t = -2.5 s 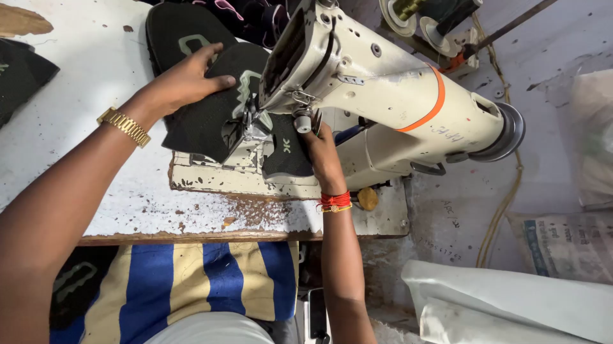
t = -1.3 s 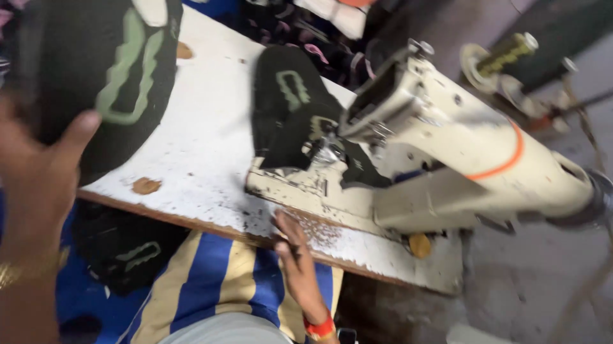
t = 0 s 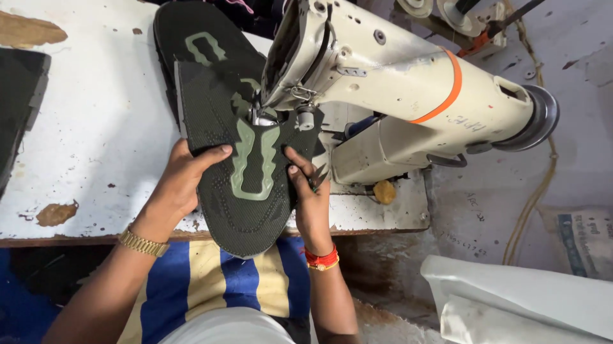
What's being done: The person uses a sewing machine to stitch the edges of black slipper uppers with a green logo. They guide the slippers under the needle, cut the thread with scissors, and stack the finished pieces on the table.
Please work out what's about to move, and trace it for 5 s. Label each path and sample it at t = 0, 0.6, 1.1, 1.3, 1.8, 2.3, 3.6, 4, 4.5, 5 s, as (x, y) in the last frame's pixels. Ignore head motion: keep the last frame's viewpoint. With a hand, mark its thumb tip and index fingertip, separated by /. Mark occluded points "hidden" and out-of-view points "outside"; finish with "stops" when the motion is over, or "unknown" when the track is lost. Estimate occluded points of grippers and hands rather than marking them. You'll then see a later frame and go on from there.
black slipper upper with green logo: (245, 88) (245, 88) (245, 88) (245, 88) (245, 88) (222, 29) (178, 43) (168, 54) stops
black slipper upper with green logo: (251, 161) (251, 149) (256, 136) (255, 136) (257, 140) (257, 140) (257, 140) (259, 146) (256, 141) (256, 138)
green-handled thread snips: (317, 178) (317, 163) (323, 136) (319, 133) (334, 161) hidden hidden (318, 154) (316, 144) (316, 150)
left hand: (228, 151)/(234, 139) (227, 129)/(228, 112) (230, 123)/(221, 96) (229, 120)/(214, 91) (190, 92)/(206, 91) (200, 41)/(215, 44) (203, 65)/(142, 24) (229, 154)/(199, 118) (237, 150)/(218, 120) (237, 139)/(219, 103)
right hand: (292, 169)/(287, 151) (291, 155)/(287, 137) (298, 132)/(292, 117) (297, 128)/(291, 117) (324, 169)/(333, 152) (301, 111)/(300, 103) (307, 121)/(321, 111) (302, 160)/(299, 139) (287, 147)/(283, 137) (285, 146)/(282, 134)

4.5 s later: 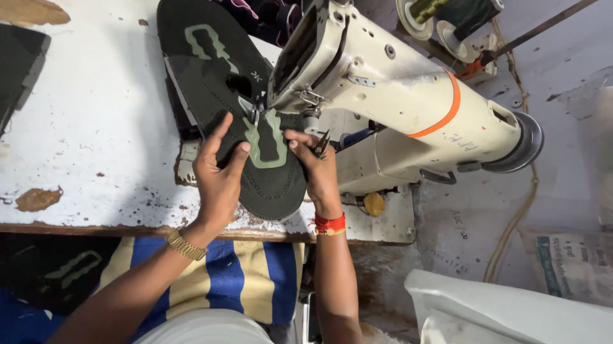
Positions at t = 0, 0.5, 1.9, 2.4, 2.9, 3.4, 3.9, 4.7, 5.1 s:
black slipper upper with green logo: (263, 139) (264, 136) (268, 130) (267, 120) (264, 113) (276, 126) (281, 140) (267, 125) (267, 124)
green-handled thread snips: (321, 145) (321, 151) (319, 155) (318, 140) (317, 133) (316, 161) (304, 197) (284, 174) (276, 171)
left hand: (247, 145)/(231, 115) (247, 135)/(233, 99) (253, 115)/(254, 81) (248, 111)/(236, 78) (245, 106)/(225, 72) (263, 96)/(273, 74) (182, 85)/(206, 92) (246, 134)/(239, 121) (243, 117)/(240, 103)
right hand: (294, 146)/(290, 137) (291, 145)/(289, 134) (296, 144)/(296, 132) (299, 131)/(295, 121) (294, 119)/(291, 115) (295, 147)/(295, 134) (296, 191)/(294, 166) (282, 164)/(270, 131) (285, 171)/(270, 128)

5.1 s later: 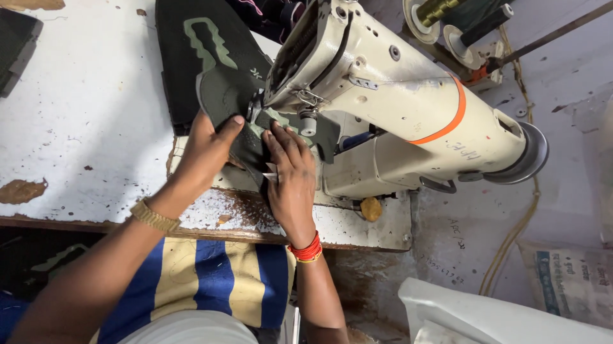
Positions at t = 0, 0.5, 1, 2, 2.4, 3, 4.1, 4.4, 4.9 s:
black slipper upper with green logo: (263, 124) (252, 152) (253, 155) (259, 146) (259, 138) (260, 129) (259, 119) (260, 115) (248, 107)
green-handled thread snips: (270, 174) (297, 173) (320, 196) (323, 190) (327, 176) (331, 160) (331, 157) (331, 154) (337, 146)
left hand: (239, 116)/(237, 101) (247, 106)/(252, 102) (238, 128)/(238, 85) (248, 115)/(248, 67) (249, 113)/(255, 70) (246, 100)/(238, 55) (248, 100)/(246, 57) (249, 91)/(247, 47) (231, 82)/(222, 52)
right hand: (280, 175)/(266, 129) (297, 173)/(283, 133) (296, 186)/(295, 165) (304, 180)/(300, 161) (309, 169)/(305, 150) (308, 156)/(302, 142) (311, 152)/(303, 142) (309, 149)/(303, 143) (319, 140)/(315, 127)

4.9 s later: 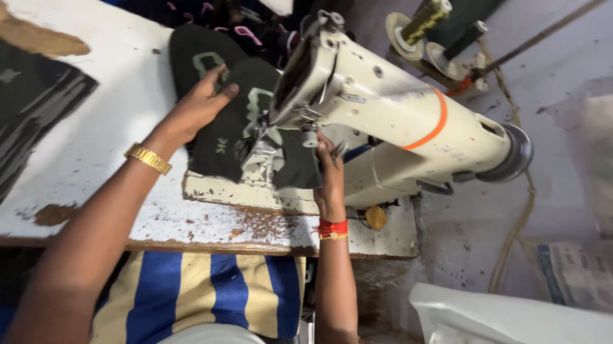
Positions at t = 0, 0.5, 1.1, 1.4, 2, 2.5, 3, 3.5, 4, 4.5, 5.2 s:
green-handled thread snips: (336, 151) (286, 187) stops
thick stack of black uppers: (34, 100) (34, 100) outside outside outside outside outside outside outside stops
small stack of black uppers: (73, 72) (73, 72) (73, 72) (73, 72) (73, 72) (73, 72) (73, 72) (73, 72) (73, 72) outside outside
left hand: (238, 95)/(230, 70) (193, 170)/(182, 153) (41, 187)/outside (26, 181)/outside outside outside/(4, 124) outside (67, 53)/(64, 25) outside outside outside
right hand: (319, 146)/(315, 135) (285, 193)/(295, 179) stops

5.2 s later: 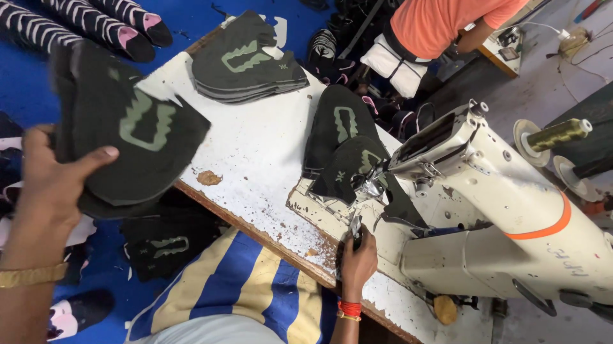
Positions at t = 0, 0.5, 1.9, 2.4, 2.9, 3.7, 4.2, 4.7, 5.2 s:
green-handled thread snips: (355, 230) (352, 230) (377, 232) stops
small stack of black uppers: (134, 129) (210, 29) (254, 69) stops
left hand: (115, 151)/(71, 121) (191, 57)/(162, 36) (309, 211)/(310, 194) (307, 212)/(309, 196) (292, 224)/(291, 212) (305, 213)/(311, 198) (304, 213)/(308, 197) (306, 209)/(312, 192) (275, 140)/(262, 115)

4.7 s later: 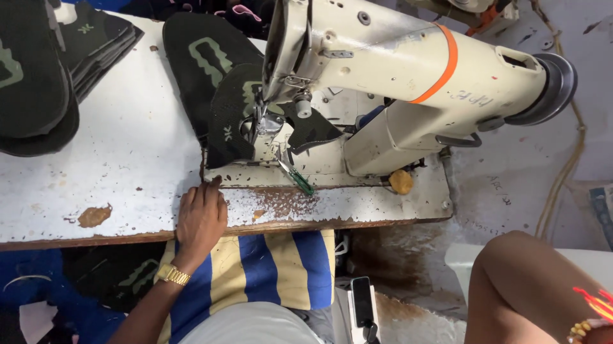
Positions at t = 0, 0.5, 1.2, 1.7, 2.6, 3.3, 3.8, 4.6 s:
black slipper upper with green logo: (15, 65) (15, 65) outside (141, 206) (197, 254) (284, 167) (279, 159) (282, 144)
left hand: (221, 197)/(217, 176) (119, 157)/(69, 143) outside (176, 263)/(180, 248) (162, 258)/(163, 226) (261, 156)/(263, 138) (256, 146)/(257, 135) (258, 130)/(252, 109)
right hand: (546, 312)/(559, 300) (328, 232)/(324, 223) (268, 252)/(262, 247) (215, 211)/(191, 209) (261, 268)/(246, 253) (311, 163)/(312, 153) (308, 155)/(302, 148) (311, 133)/(308, 129)

